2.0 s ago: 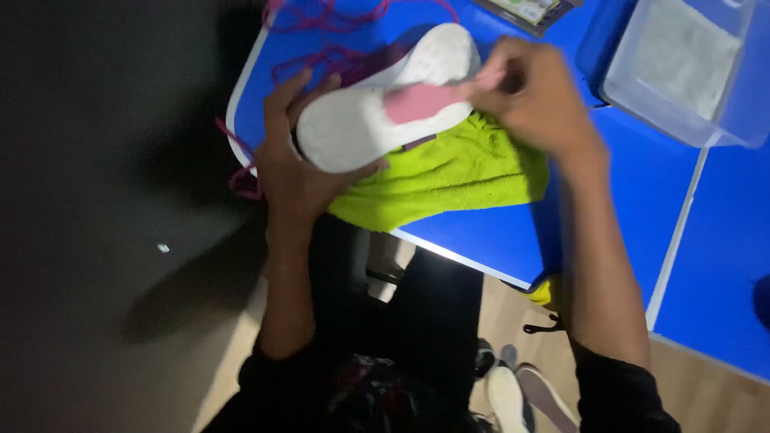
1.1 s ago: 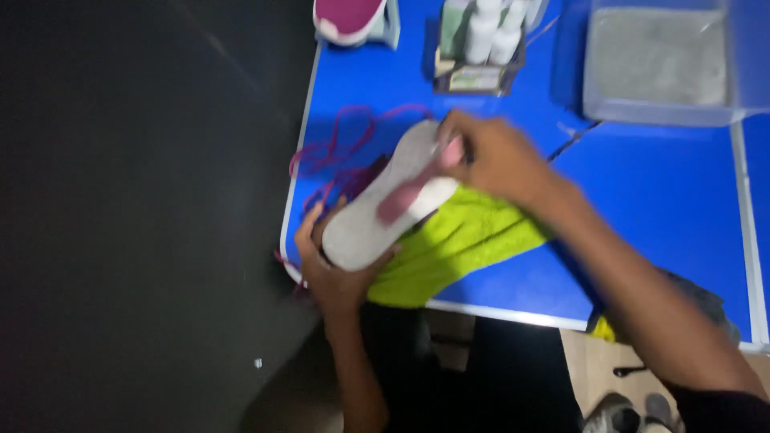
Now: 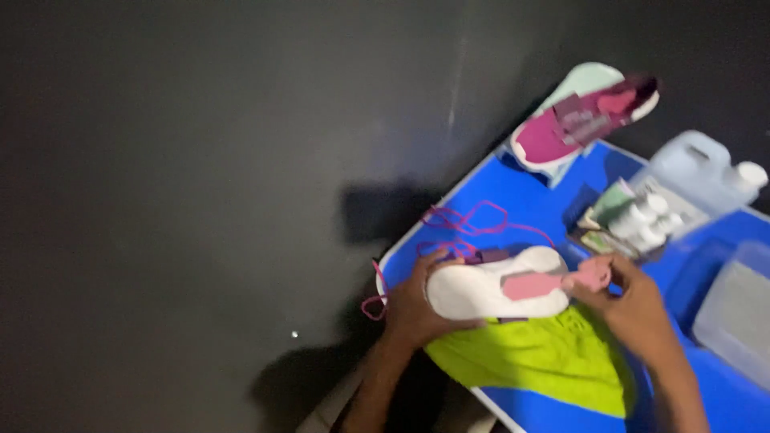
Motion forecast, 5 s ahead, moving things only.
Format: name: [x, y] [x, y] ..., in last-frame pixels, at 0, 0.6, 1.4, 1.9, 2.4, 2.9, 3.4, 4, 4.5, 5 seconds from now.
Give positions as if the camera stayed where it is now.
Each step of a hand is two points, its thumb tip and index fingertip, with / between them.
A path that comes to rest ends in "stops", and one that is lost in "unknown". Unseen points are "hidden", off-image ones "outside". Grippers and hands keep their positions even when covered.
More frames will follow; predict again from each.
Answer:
pink scrub brush: [553, 281] [525, 285] [533, 283] [562, 278] [557, 278] [525, 288] [519, 294] [566, 286] [559, 286] [534, 285]
left hand: [481, 326]/[445, 251] [463, 309]/[443, 251] [480, 312]/[449, 263] stops
right hand: [568, 284]/[579, 273] [539, 292]/[546, 275] [546, 291]/[548, 273] [576, 283]/[575, 266] [565, 285]/[564, 269] [534, 294]/[529, 275] [520, 295]/[518, 279] [574, 290]/[575, 273] [564, 290]/[565, 274] [539, 293]/[536, 274]

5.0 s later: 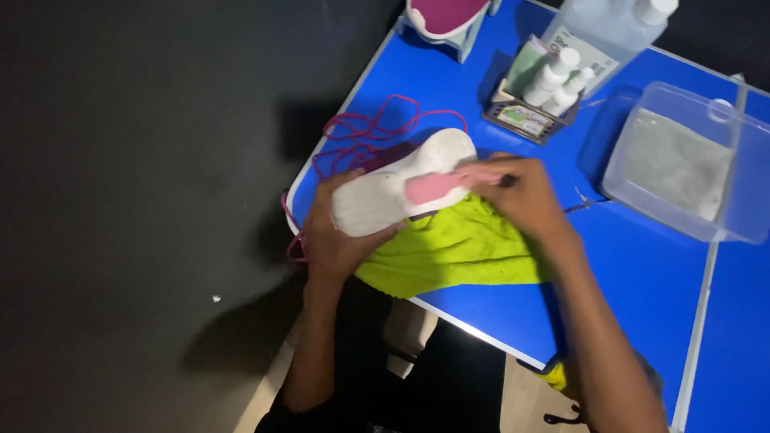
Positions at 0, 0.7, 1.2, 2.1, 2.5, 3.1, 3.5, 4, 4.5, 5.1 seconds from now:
pink scrub brush: [450, 183] [473, 174] [478, 171] [451, 194] [432, 200] [447, 195] [439, 195] [477, 171] [485, 161] [447, 164]
right hand: [456, 190]/[450, 171] [483, 176]/[480, 159] [487, 178]/[485, 160] [463, 203]/[456, 184] [452, 208]/[442, 188] [459, 198]/[448, 178] [455, 205]/[444, 181] [491, 178]/[480, 158] [488, 171]/[486, 165] [469, 178]/[463, 169]

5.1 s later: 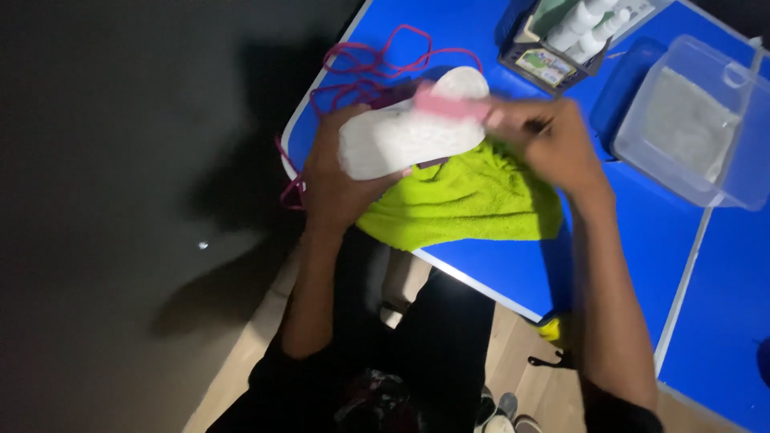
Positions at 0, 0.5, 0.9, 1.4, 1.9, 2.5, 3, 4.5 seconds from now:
pink scrub brush: [463, 108] [465, 123] [487, 116] [473, 136] [483, 108] [478, 118] [483, 114] [498, 104]
right hand: [485, 126]/[480, 116] [487, 145]/[488, 138] [508, 135]/[505, 136] [494, 156]/[486, 160] [494, 139]/[488, 152] [494, 142]/[485, 150] [497, 138]/[501, 111] [514, 130]/[507, 103]

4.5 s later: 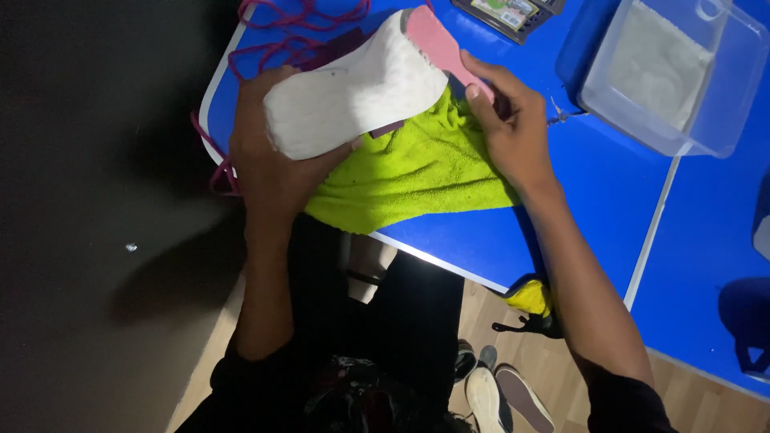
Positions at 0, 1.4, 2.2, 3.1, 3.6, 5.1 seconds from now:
pink scrub brush: [450, 58] [436, 81] [458, 52] [448, 65] [443, 62] [396, 115]
right hand: [470, 89]/[462, 56] [459, 108]/[446, 78] [474, 88]/[459, 57] [465, 100]/[462, 117] [468, 89]/[461, 106] [421, 134]/[426, 143]

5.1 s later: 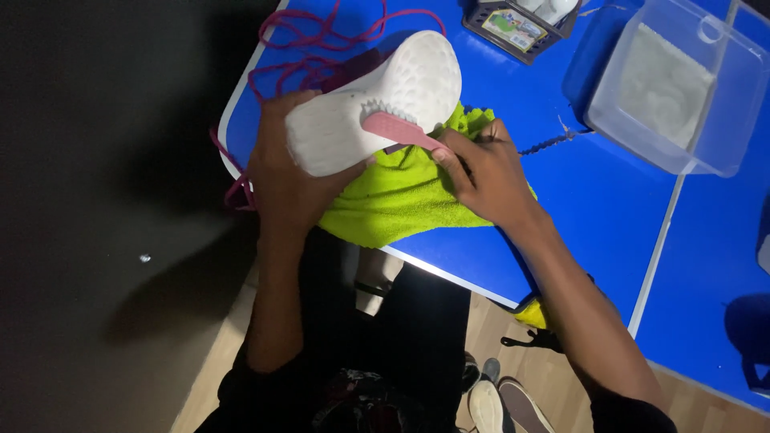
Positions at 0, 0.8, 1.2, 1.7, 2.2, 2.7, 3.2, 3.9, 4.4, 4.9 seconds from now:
pink scrub brush: [410, 133] [433, 124] [425, 129] [445, 94] [439, 89] [437, 79] [466, 65] [447, 100] [480, 83] [463, 110]
right hand: [435, 152]/[439, 160] [457, 139]/[449, 153] [460, 130]/[460, 146] [472, 128]/[480, 129] [468, 122]/[469, 129] [507, 148]/[468, 87] [486, 115]/[479, 73] [487, 136]/[466, 98] [511, 118]/[494, 83] [490, 127]/[475, 95]

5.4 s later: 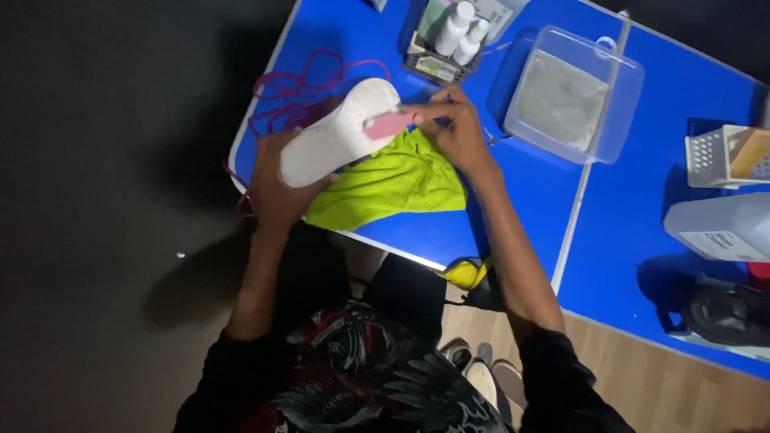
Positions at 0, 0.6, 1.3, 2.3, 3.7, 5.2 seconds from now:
pink scrub brush: [398, 121] [397, 111] [401, 116] [395, 92] [383, 120] [413, 106]
right hand: [412, 117]/[406, 107] [403, 116]/[409, 116] [410, 121]/[406, 115] [410, 111]/[399, 109] [400, 136]/[394, 122] [424, 119]/[423, 113]

